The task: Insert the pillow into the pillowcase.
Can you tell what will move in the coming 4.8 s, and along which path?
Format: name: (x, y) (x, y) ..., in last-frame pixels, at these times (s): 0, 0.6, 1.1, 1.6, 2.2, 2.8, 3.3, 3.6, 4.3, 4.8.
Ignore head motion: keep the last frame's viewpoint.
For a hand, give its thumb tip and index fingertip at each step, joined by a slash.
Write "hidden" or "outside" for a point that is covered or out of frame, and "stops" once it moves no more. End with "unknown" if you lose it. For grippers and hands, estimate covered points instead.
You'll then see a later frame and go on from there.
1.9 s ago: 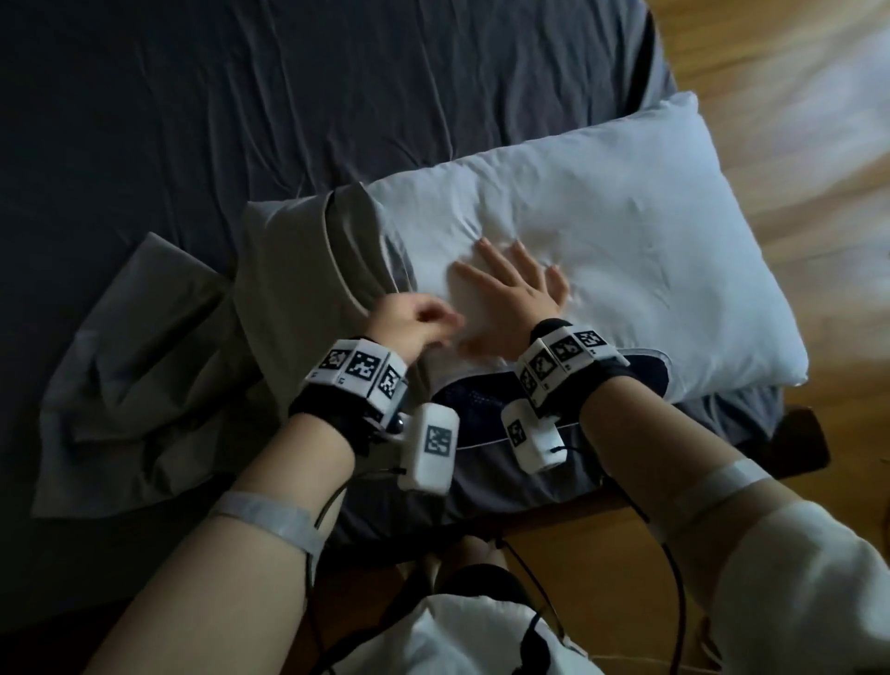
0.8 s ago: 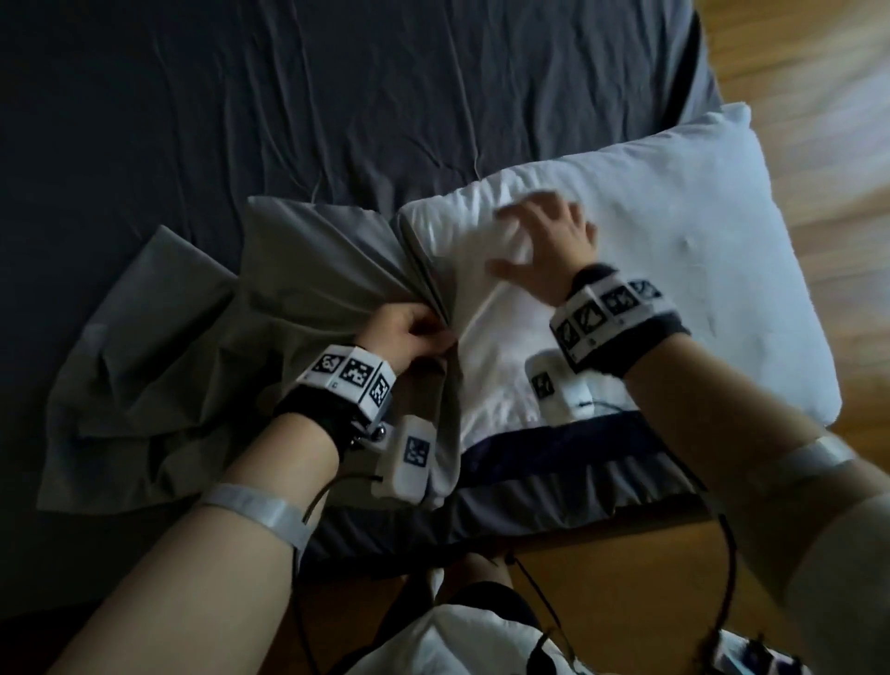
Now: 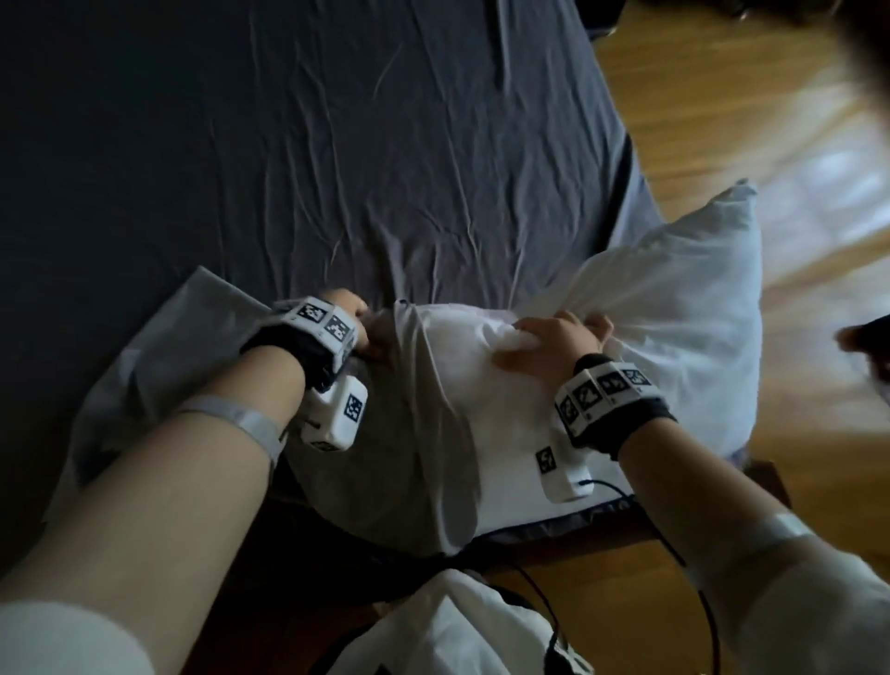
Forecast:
white pillow: (584, 376) (596, 242) (508, 419) (517, 412) (528, 404) (535, 396) (532, 413) (541, 438) (579, 490) (564, 500)
grey pillowcase: (264, 397) (220, 287) (261, 399) (269, 385) (282, 384) (300, 376) (294, 389) (273, 419) (286, 466) (292, 458)
left hand: (375, 349)/(367, 338) (292, 183)/(303, 161) (395, 497)/(350, 495) (385, 438)/(372, 440) (393, 394)/(387, 385) (413, 411)/(427, 391) (414, 450)/(430, 431) (404, 370)/(404, 365) (447, 378)/(452, 372) (449, 425)/(457, 413)
right hand: (489, 353)/(507, 335) (531, 227)/(565, 185) (450, 481)/(452, 404) (441, 476)/(439, 395) (444, 439)/(449, 355) (460, 354)/(461, 307) (444, 338)/(475, 297) (444, 374)/(481, 317) (467, 446)/(452, 423) (471, 470)/(487, 352)

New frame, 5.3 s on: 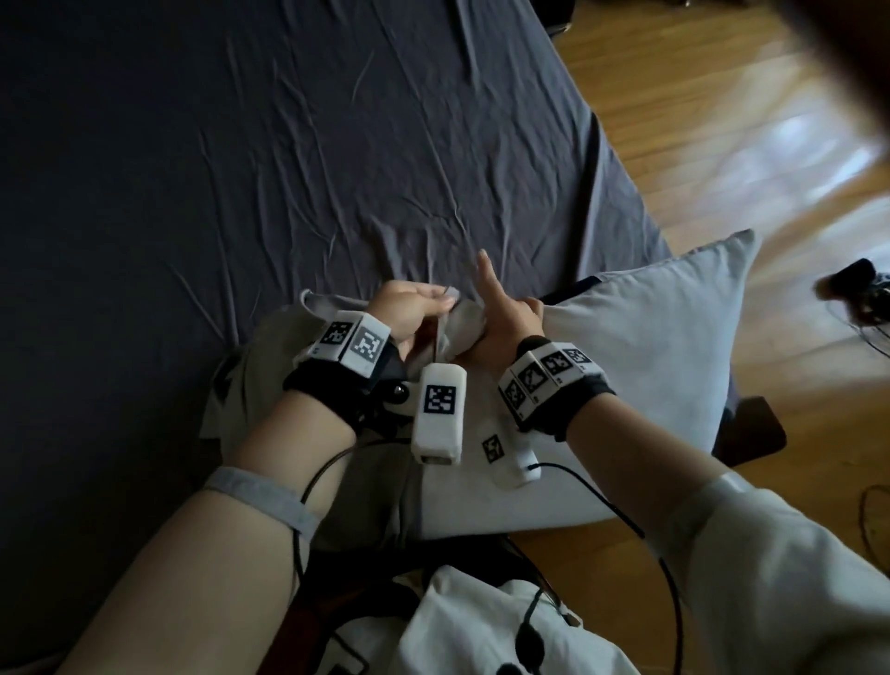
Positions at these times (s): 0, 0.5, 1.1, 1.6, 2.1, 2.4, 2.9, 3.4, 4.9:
white pillow: (563, 390) (533, 350) (538, 350) (532, 367) (541, 332) (550, 285) (557, 257) (556, 407) (608, 380)
grey pillowcase: (313, 411) (317, 356) (336, 359) (333, 378) (313, 330) (291, 280) (280, 267) (226, 368) (327, 338)
left hand: (448, 308)/(456, 302) (413, 398)/(388, 386) (453, 398)/(452, 400) (391, 481)/(386, 498) (402, 386)/(350, 348) (400, 293)/(362, 265) (382, 255)/(375, 249) (360, 323)/(359, 336) (485, 305)/(487, 304)
right hand: (452, 339)/(486, 248) (456, 413)/(460, 340) (457, 422)/(451, 349) (484, 489)/(480, 413) (481, 420)/(477, 340) (452, 341)/(461, 247) (471, 244)/(468, 169) (450, 332)/(458, 322) (474, 390)/(488, 299)

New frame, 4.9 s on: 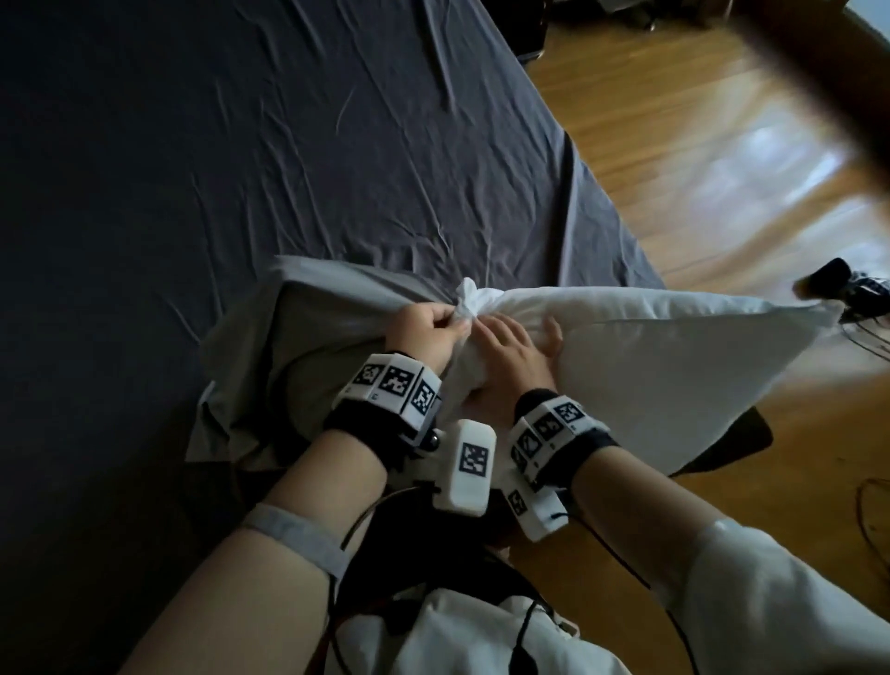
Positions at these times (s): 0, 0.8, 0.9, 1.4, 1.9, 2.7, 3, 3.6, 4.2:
white pillow: (584, 383) (525, 299) (524, 300) (524, 304) (526, 304) (535, 298) (537, 299) (538, 300) (551, 299)
grey pillowcase: (313, 355) (331, 291) (334, 290) (337, 297) (335, 306) (356, 306) stops
left hand: (463, 316)/(466, 315) (426, 342)/(396, 326) (415, 338)/(390, 325) (429, 357)/(420, 354) (388, 392)/(373, 390) (463, 304)/(438, 313) (449, 326)/(435, 303) (459, 388)/(458, 375) (448, 244)/(447, 240)
right hand: (458, 399)/(467, 310) (475, 378)/(468, 316) (478, 380)/(468, 316) (485, 385)/(471, 322) (478, 384)/(468, 316) (483, 382)/(473, 322) (482, 384)/(473, 324) (475, 347)/(480, 266) (465, 325)/(472, 261)

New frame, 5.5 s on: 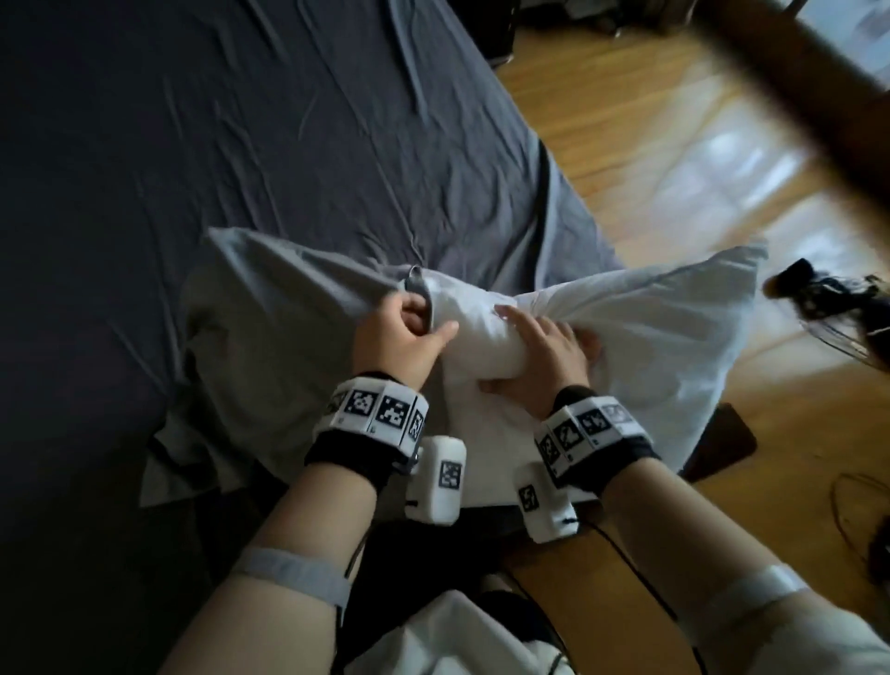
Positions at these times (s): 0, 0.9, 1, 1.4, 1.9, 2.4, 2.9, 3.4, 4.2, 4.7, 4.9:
white pillow: (556, 376) (597, 431) (596, 426) (603, 428) (598, 415) (585, 404) (600, 416) (559, 368) (561, 322) (543, 327) (545, 323)
grey pillowcase: (292, 362) (274, 422) (274, 421) (301, 409) (290, 394) (284, 382) (311, 387) (317, 339) (361, 316) (345, 325) (352, 317)
left hand: (451, 322)/(426, 307) (453, 369)/(464, 362) (451, 375)/(466, 366) (510, 389)/(522, 364) (478, 373)/(490, 348) (465, 360)/(477, 333) (512, 378)/(521, 352) (456, 361)/(442, 315) (500, 382)/(507, 390) (407, 438)/(398, 447) (395, 409)/(405, 410)
right hand: (479, 384)/(495, 306) (489, 408)/(552, 297) (487, 403)/(536, 296) (501, 361)/(515, 339) (493, 402)/(485, 366) (500, 390)/(523, 325) (510, 385)/(521, 401) (507, 398)/(527, 327) (501, 433)/(498, 375) (515, 460)/(507, 386) (512, 445)/(510, 365)

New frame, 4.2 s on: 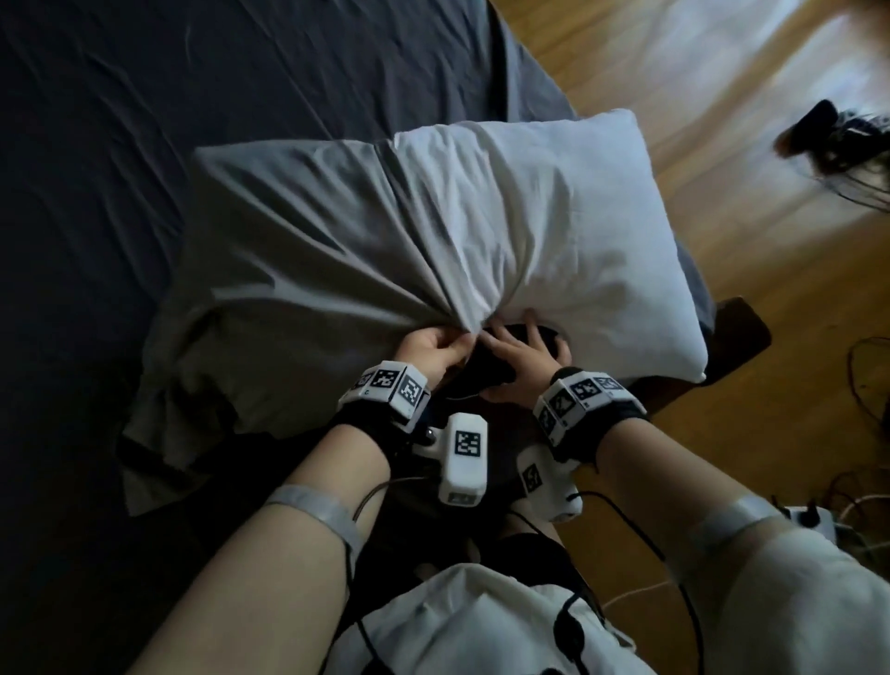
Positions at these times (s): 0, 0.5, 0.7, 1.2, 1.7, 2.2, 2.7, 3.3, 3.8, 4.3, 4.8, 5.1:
white pillow: (535, 250) (515, 259) (516, 255) (509, 212) (541, 343) (594, 364) (645, 344) (565, 279) (542, 201) (510, 193) (520, 217) (523, 222)
grey pillowcase: (285, 292) (283, 298) (282, 291) (179, 264) (151, 368) (209, 364) (268, 347) (257, 287) (290, 223) (296, 217) (311, 243) (311, 250)
left hand: (470, 338)/(480, 346) (382, 411)/(377, 418) (360, 384)/(369, 387) (287, 234)/(278, 251) (299, 257)/(263, 272) (437, 271)/(445, 303) (509, 263)/(512, 272) (388, 318)/(372, 309) (453, 250)/(432, 232) (409, 277)/(394, 291) (476, 324)/(472, 319) (458, 255)/(421, 253)
right hand: (481, 392)/(470, 326) (503, 415)/(482, 338) (497, 401)/(481, 314) (519, 216)/(497, 185) (486, 297)/(481, 235) (435, 338)/(456, 244) (533, 318)/(530, 248) (501, 323)/(507, 245) (519, 309)/(507, 213) (528, 282)/(529, 239) (524, 300)/(523, 285) (532, 317)/(525, 238)

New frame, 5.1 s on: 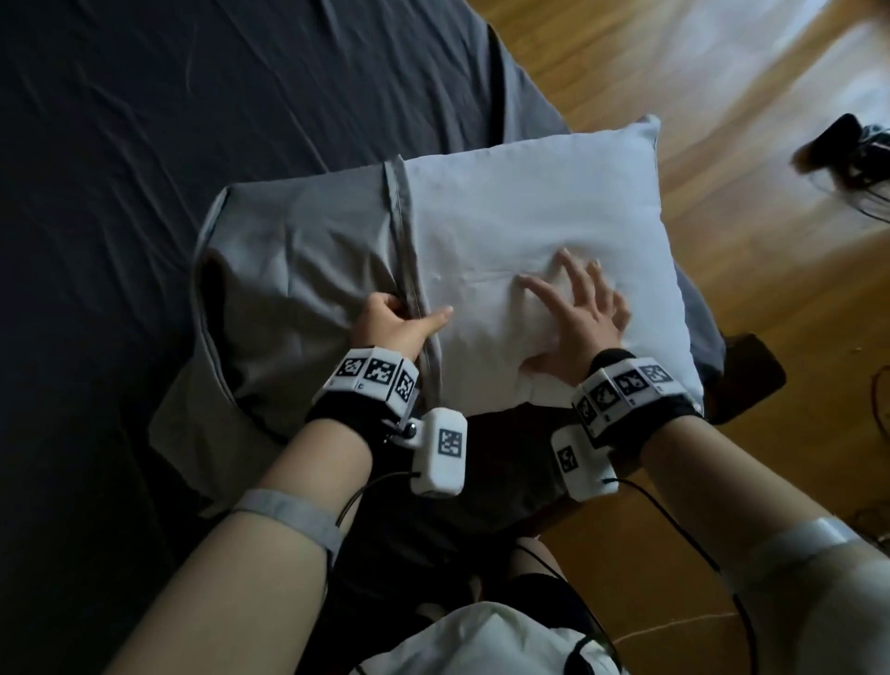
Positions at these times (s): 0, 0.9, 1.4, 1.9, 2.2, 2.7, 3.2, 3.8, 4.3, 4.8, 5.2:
white pillow: (515, 271) (524, 275) (520, 326) (555, 313) (537, 329) (534, 365) (556, 474) (625, 513) (500, 377) (458, 436) (476, 435)
grey pillowcase: (292, 306) (295, 315) (292, 345) (331, 300) (315, 309) (292, 353) (230, 441) (131, 539) outside (192, 451) (228, 428)
left hand: (445, 307)/(408, 303) (435, 391)/(427, 388) (447, 395)/(437, 399) (493, 306)/(490, 292) (472, 372)/(480, 362) (451, 463)/(460, 451) (433, 348)/(421, 360) (431, 413)/(447, 425) (292, 431)/(270, 484) (356, 460)/(337, 440) (374, 442)/(347, 438)
right hand: (523, 370)/(517, 288) (532, 340)/(524, 330) (521, 412)/(522, 393) (502, 371)/(506, 313) (514, 298)/(528, 274) (492, 278)/(534, 231) (492, 440)/(533, 379) (446, 464)/(459, 449) (434, 399)/(449, 350) (458, 475)/(465, 429) (474, 510)/(461, 430)

